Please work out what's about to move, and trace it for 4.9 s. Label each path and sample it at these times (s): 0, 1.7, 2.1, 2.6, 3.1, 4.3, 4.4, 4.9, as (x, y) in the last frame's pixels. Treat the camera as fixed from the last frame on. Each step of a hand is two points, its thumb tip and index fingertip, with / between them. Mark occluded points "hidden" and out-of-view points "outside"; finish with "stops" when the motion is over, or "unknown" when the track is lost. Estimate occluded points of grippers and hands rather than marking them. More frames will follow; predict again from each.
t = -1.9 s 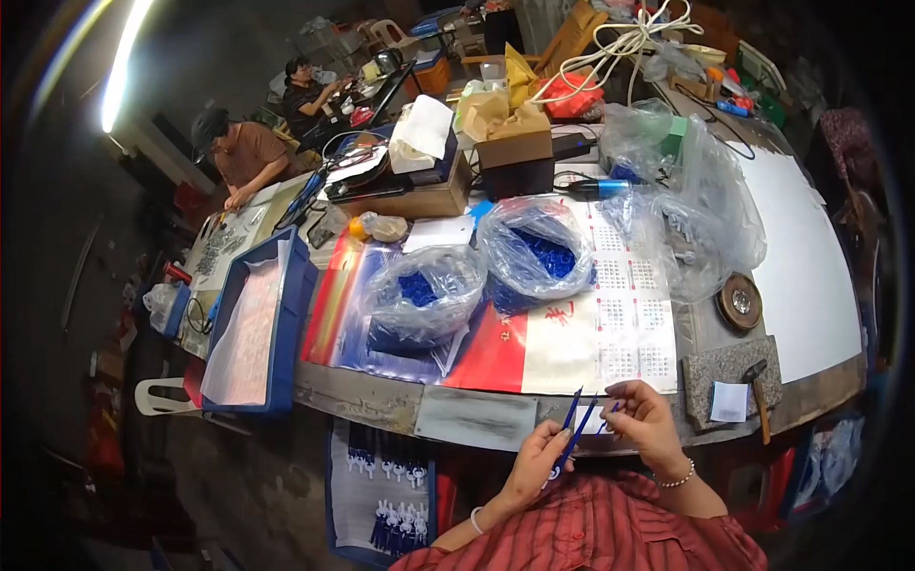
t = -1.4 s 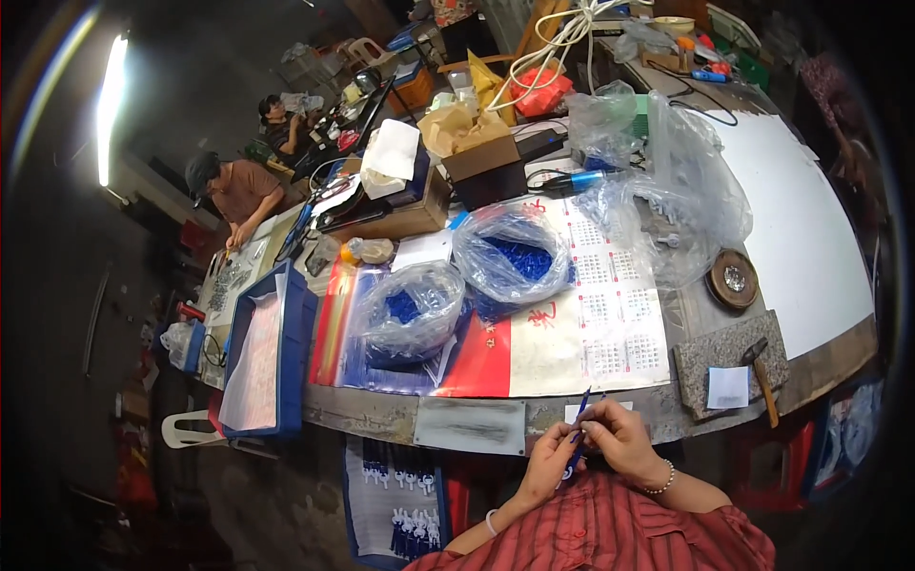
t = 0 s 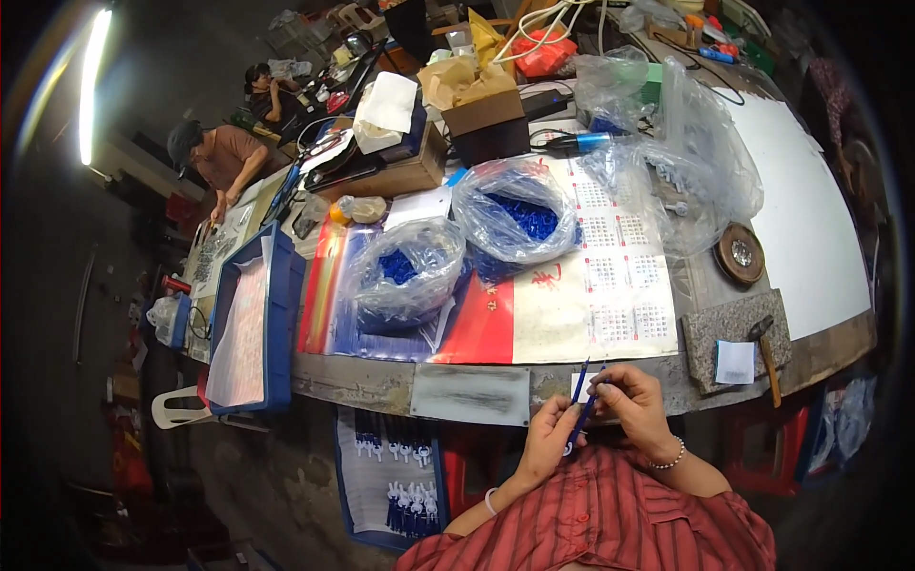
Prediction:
left hand: (575, 408)/(581, 411) (578, 424)/(581, 412) (575, 423)/(579, 413) (571, 423)/(577, 421) (568, 418)/(575, 420) (572, 427)/(575, 431) stops
right hand: (602, 388)/(596, 384) (587, 394)/(585, 395) (581, 400)/(582, 397) (578, 402)/(584, 404) (572, 403)/(574, 411) (575, 402)/(581, 413) (573, 402)/(577, 411) (570, 410)/(571, 420)

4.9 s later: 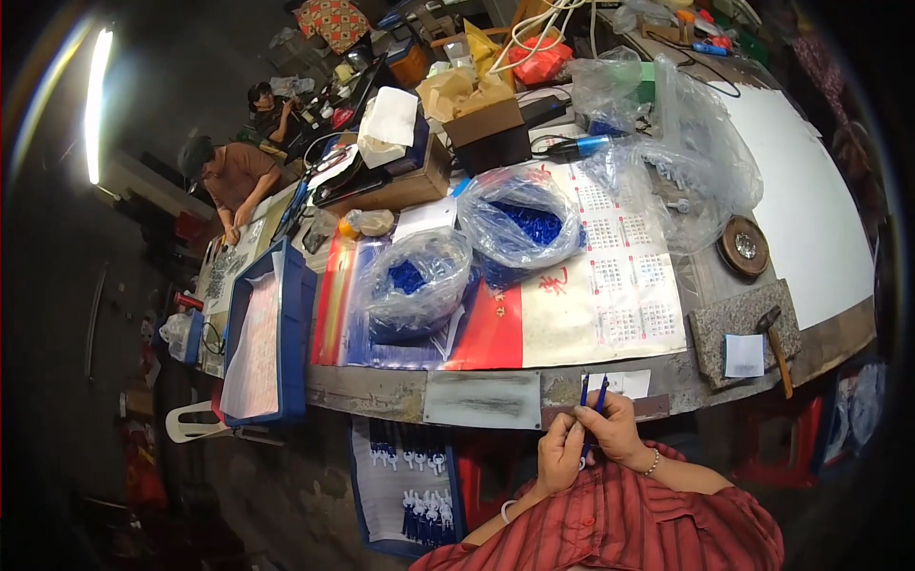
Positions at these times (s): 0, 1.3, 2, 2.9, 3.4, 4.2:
left hand: (577, 426)/(584, 430) (587, 430)/(590, 439) (577, 422)/(581, 438) (572, 417)/(589, 424) (578, 409)/(587, 426) (595, 423)/(591, 392)
right hand: (580, 409)/(581, 419) (590, 405)/(595, 418) (594, 428)/(601, 432) (606, 388)/(606, 398) (598, 402)/(600, 410) (593, 401)/(601, 395)

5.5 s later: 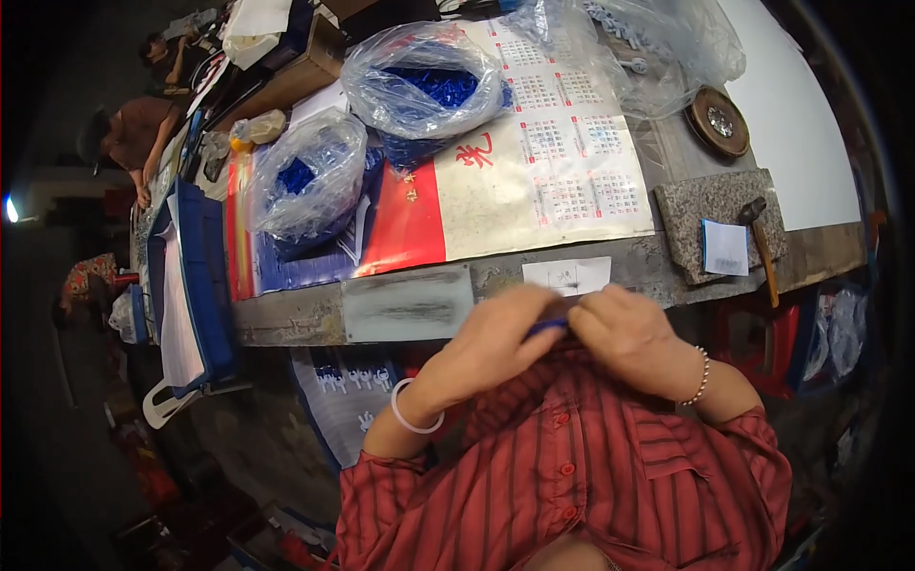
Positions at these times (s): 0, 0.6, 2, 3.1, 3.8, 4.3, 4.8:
blue drawing compass with white top: (549, 324) (563, 257) (563, 241) (563, 227) stops
left hand: (553, 331)/(557, 301) (568, 309)/(567, 304) (563, 285)/(561, 279) (555, 269)/(550, 263) stops
right hand: (593, 337)/(584, 321) (598, 288)/(599, 276) (553, 224)/(556, 227) (553, 207)/(553, 212) stops

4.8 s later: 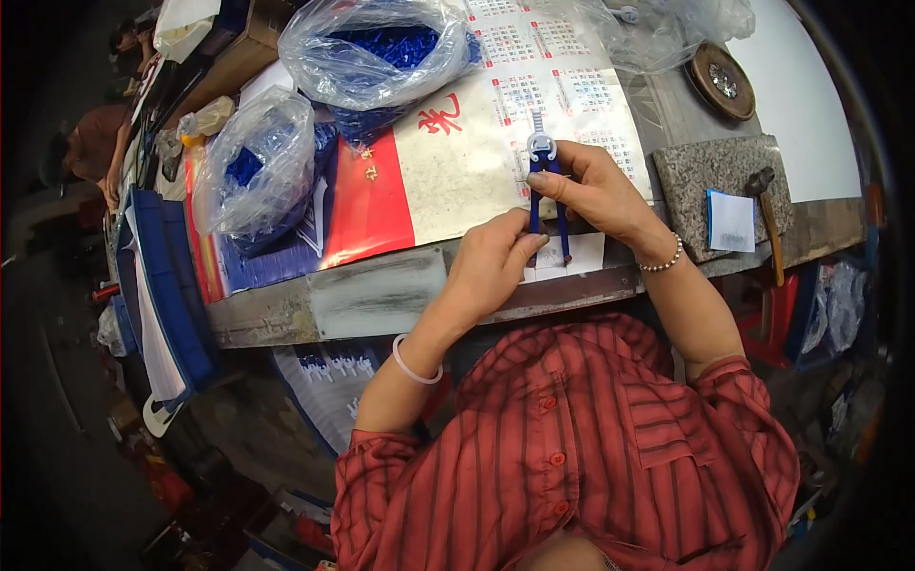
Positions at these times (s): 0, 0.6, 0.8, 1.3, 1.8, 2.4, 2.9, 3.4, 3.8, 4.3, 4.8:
blue drawing compass with white top: (546, 196) (548, 221) (567, 272) (563, 290) (536, 291) (418, 397) (352, 352) (356, 334) (363, 330) (354, 348) (354, 348)
left hand: (536, 238)/(532, 236) (540, 280)/(542, 273) (555, 329)/(563, 325) (557, 338)/(564, 338) (535, 343)/(531, 324) (421, 397)/(413, 394) (346, 340)/(350, 339) (363, 330)/(361, 328) (366, 329)/(362, 326) (339, 393)/(336, 387) (381, 431)/(379, 426)
right hand: (533, 179)/(540, 186) (559, 234)/(560, 219) (583, 311)/(586, 303) (579, 323)/(581, 319) (557, 318)/(555, 310) (430, 396)/(422, 380) (435, 388)/(430, 371) (452, 388)/(442, 372) (460, 385)/(451, 369) (465, 377)/(455, 362) (474, 379)/(462, 365)

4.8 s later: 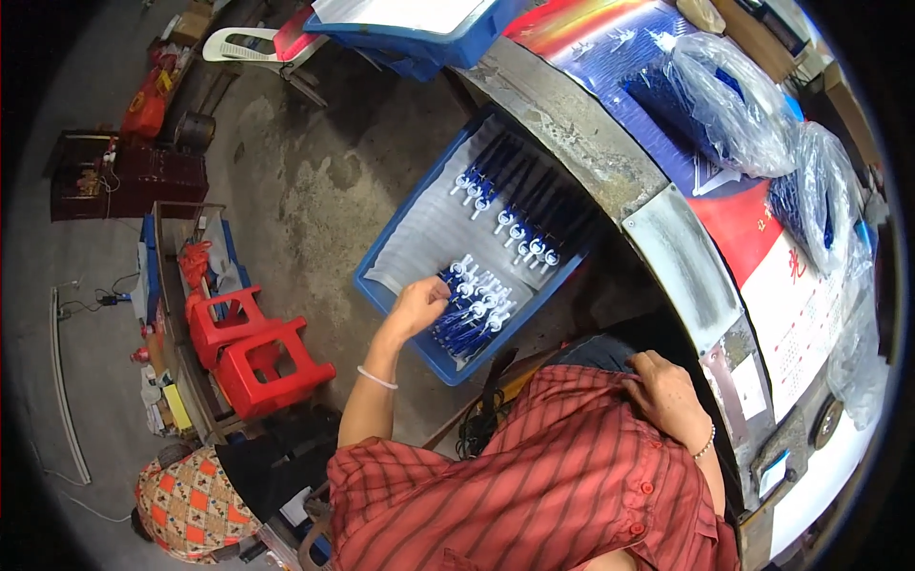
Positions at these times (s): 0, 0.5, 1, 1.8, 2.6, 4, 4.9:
blue drawing compass with white top: (452, 303) (446, 304) (617, 302) (759, 377) (733, 382) (712, 340) (742, 368)
left hand: (441, 301)/(442, 294) (441, 323)/(442, 315) (624, 319)/(623, 295) (716, 441)/(743, 391) (730, 385)/(740, 373) (717, 356)/(724, 345) (742, 388)/(748, 369)
right hand: (632, 386)/(637, 368) (627, 393)/(637, 379) (625, 395)/(621, 371) (778, 375)/(767, 372) (770, 383)/(765, 364) (848, 267)/(846, 268) (765, 397)/(765, 388)

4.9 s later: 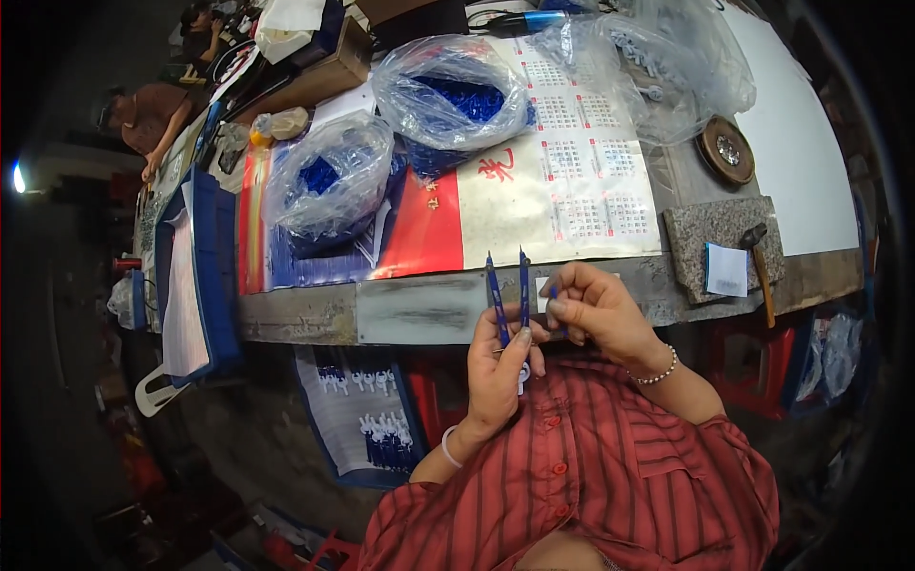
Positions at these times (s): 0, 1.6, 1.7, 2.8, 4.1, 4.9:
blue drawing compass with white top: (512, 317) (499, 342) (496, 343) (533, 336) (540, 331) (541, 360)
small blue plastic part: (552, 290) hidden hidden (553, 344) (554, 337) hidden
left hand: (524, 331)/(520, 309) (511, 357)/(507, 338) (507, 357)/(503, 339) (548, 353)/(542, 328) (539, 344)/(548, 328) (530, 351)/(559, 355)
right hand: (554, 307)/(551, 298) (563, 324)/(556, 309) (564, 325)/(556, 310) (564, 340)/(568, 330) (564, 332)/(563, 319) (554, 340)/(543, 330)

